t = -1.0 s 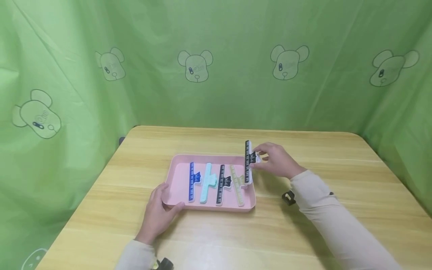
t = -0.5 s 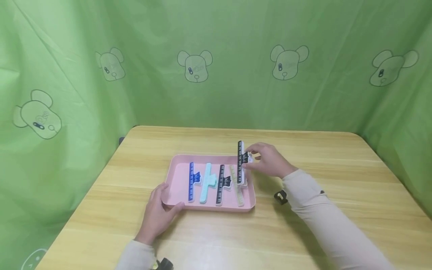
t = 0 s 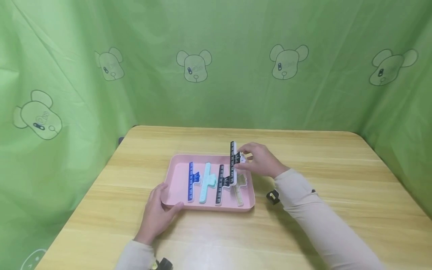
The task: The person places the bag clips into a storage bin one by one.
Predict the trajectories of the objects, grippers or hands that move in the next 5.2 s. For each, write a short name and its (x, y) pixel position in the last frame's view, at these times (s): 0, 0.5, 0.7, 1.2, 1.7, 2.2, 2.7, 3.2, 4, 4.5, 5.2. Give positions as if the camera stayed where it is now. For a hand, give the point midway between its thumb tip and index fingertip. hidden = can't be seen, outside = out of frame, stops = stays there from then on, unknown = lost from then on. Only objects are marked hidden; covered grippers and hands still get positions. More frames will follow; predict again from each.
black and white patterned bag clip: (234, 162) (225, 162) (222, 163) (216, 164) (211, 164) (206, 166) (203, 168) (198, 171) (192, 175) (191, 178) (186, 180)
right hand: (246, 159) (238, 159) (235, 159) (229, 160) (223, 160) (218, 161) (215, 165) (210, 167) (203, 169) (201, 171) (195, 173)

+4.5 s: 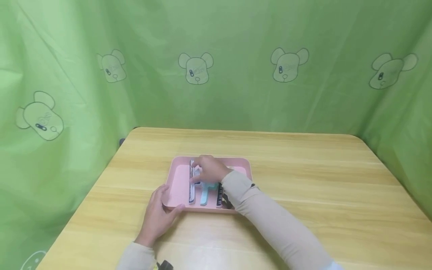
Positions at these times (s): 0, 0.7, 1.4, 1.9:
black and white patterned bag clip: (192, 179) (187, 181) (181, 182) (179, 182)
right hand: (202, 173) (196, 175) (196, 181) (196, 177)

